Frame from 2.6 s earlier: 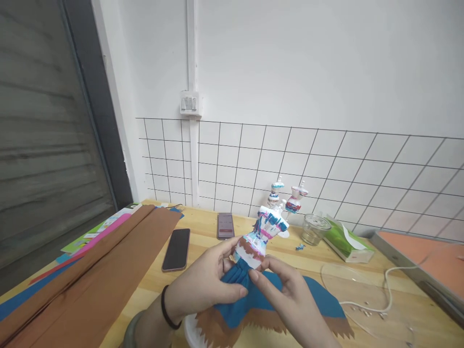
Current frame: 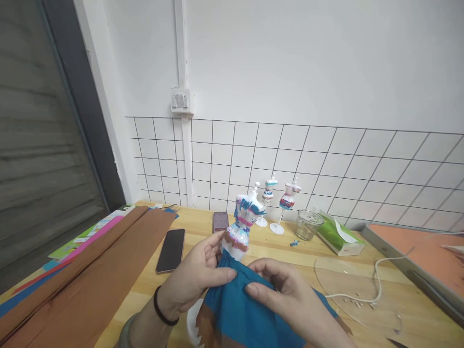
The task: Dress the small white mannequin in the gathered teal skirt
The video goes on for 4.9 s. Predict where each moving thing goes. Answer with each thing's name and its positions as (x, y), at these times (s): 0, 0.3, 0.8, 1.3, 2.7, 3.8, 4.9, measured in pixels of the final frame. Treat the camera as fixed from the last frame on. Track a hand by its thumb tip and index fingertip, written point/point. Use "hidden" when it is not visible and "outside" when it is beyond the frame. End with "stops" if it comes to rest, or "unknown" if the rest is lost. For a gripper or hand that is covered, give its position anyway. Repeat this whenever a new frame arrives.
small white mannequin with colored paper residue: (237, 239) (240, 238) (241, 239) (241, 242) (248, 243) (249, 246) (254, 250)
left hand: (242, 275)/(242, 227) (242, 282)/(243, 229) (243, 286)/(246, 230) (245, 281)/(247, 232) (249, 281)/(251, 232) (252, 279)/(258, 237) (222, 236)/(220, 221)
right hand: (244, 283)/(245, 283) (242, 286)/(248, 287) (247, 275)/(246, 283) (248, 281)/(245, 285) (246, 269)/(251, 280) (246, 265)/(247, 251) (252, 268)/(243, 259)

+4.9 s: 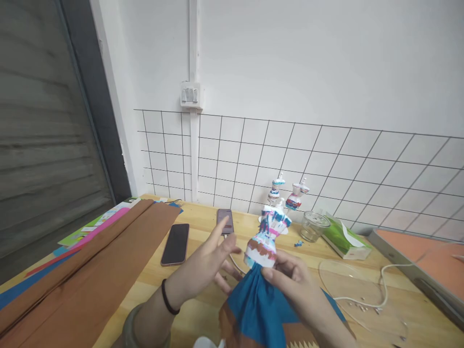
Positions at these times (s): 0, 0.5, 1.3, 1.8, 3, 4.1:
small white mannequin with colored paper residue: (263, 247) (322, 223) (311, 225) (304, 224) (253, 239) (253, 239)
gathered teal skirt with brown zigzag hem: (261, 309) (288, 254) (277, 255) (279, 260) (259, 292) (260, 300)
left hand: (232, 232)/(227, 217) (260, 253)/(247, 239) (261, 256)/(241, 226) (236, 243)/(227, 218) (248, 245)/(252, 234) (260, 263)/(253, 231)
right hand: (262, 265)/(252, 256) (307, 230)/(306, 225) (296, 234)/(297, 218) (293, 235)/(289, 221) (266, 266)/(260, 265) (265, 272)/(257, 274)

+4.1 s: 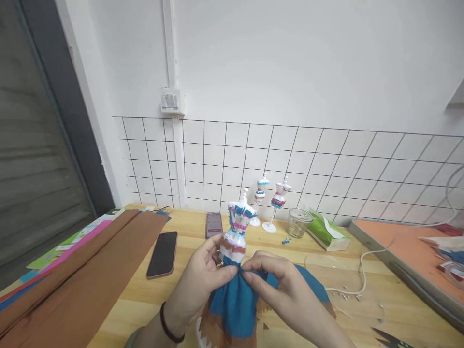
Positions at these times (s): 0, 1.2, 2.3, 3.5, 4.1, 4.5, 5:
small white mannequin with colored paper residue: (234, 243) (238, 246) (237, 251) (207, 228) (230, 252) (234, 257) (236, 257)
gathered teal skirt with brown zigzag hem: (241, 304) (245, 308) (244, 313) (239, 271) (231, 308) (231, 317) (229, 319)
left hand: (240, 266)/(235, 234) (243, 274)/(239, 237) (245, 269)/(241, 243) (212, 234)/(210, 220) (229, 274)/(230, 236) (232, 281)/(233, 240) (233, 302)/(235, 241)
right hand: (245, 274)/(239, 278) (245, 269)/(246, 273) (244, 273)/(254, 274) (208, 306)/(200, 307) (234, 280)/(232, 278) (231, 290)/(240, 294) (233, 288)/(241, 294)

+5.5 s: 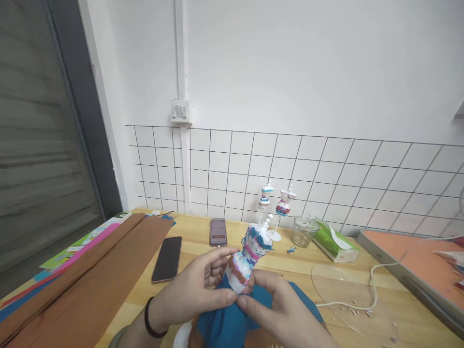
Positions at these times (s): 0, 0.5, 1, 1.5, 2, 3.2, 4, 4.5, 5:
small white mannequin with colored paper residue: (241, 268) (240, 266) (240, 264) (242, 265) (243, 265) (216, 239) (229, 250) (237, 261) (237, 258)
gathered teal skirt with brown zigzag hem: (233, 325) (234, 325) (234, 327) (237, 328) (237, 328) (234, 279) (230, 304) (230, 318) (230, 317)
left hand: (236, 298)/(239, 250) (234, 299)/(239, 251) (236, 297)/(238, 249) (237, 300)/(240, 250) (237, 299)/(241, 249) (223, 246)/(219, 238) (227, 268)/(228, 240) (234, 282)/(238, 244) (233, 287)/(237, 243)
right hand: (240, 295)/(240, 298) (244, 306)/(241, 304) (241, 297)/(240, 301) (239, 293)/(245, 298) (241, 292)/(245, 298) (224, 308)/(210, 293) (241, 280)/(237, 263) (235, 284)/(241, 290) (235, 281)/(241, 288)

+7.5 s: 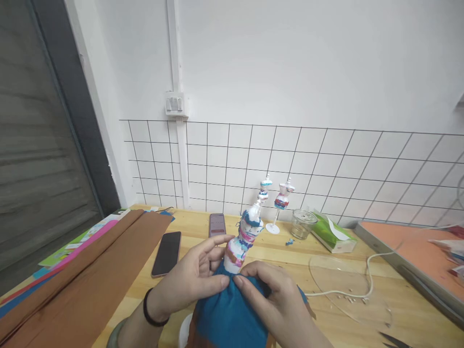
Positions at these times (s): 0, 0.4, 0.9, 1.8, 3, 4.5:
small white mannequin with colored paper residue: (236, 252) (235, 254) (217, 232) (219, 240) (236, 255) (235, 242)
gathered teal skirt with brown zigzag hem: (229, 315) (230, 316) (225, 277) (220, 295) (232, 318) (235, 300)
left hand: (233, 279)/(237, 237) (235, 273)/(236, 240) (219, 240)/(216, 231) (218, 255)/(220, 230) (235, 286)/(237, 236) (233, 263)/(239, 234)
right hand: (237, 277)/(236, 286) (235, 277)/(235, 279) (221, 306)/(213, 285) (233, 303)/(227, 280) (239, 279)/(242, 275) (244, 279)/(252, 284)

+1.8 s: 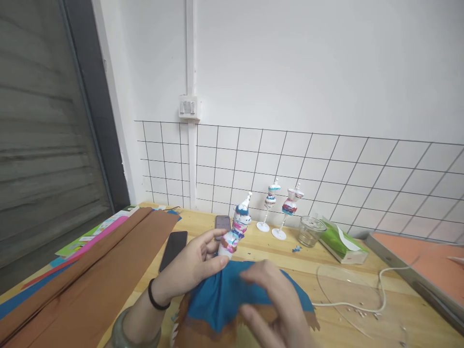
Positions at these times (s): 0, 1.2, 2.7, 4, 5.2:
small white mannequin with colored paper residue: (230, 242) (246, 257) (246, 244) (249, 248) (251, 251)
gathered teal skirt with brown zigzag hem: (231, 295) (243, 319) (246, 301) (249, 308) (249, 309)
left hand: (229, 256)/(231, 232) (247, 288)/(247, 238) (245, 264)/(250, 236) (251, 276)/(255, 241) (252, 277)/(256, 243)
right hand: (245, 303)/(238, 281) (249, 281)/(253, 278) (255, 281)/(263, 287) (252, 275)/(248, 287) (252, 279)/(250, 285)

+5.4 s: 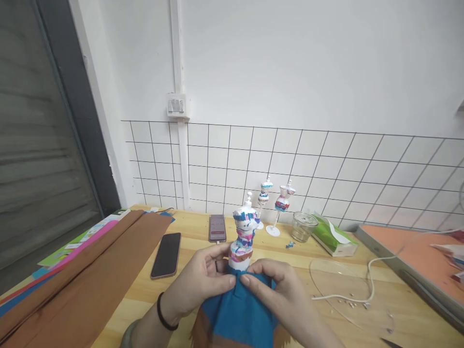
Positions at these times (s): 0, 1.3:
left hand: (241, 280)/(246, 244) (246, 272)/(251, 253)

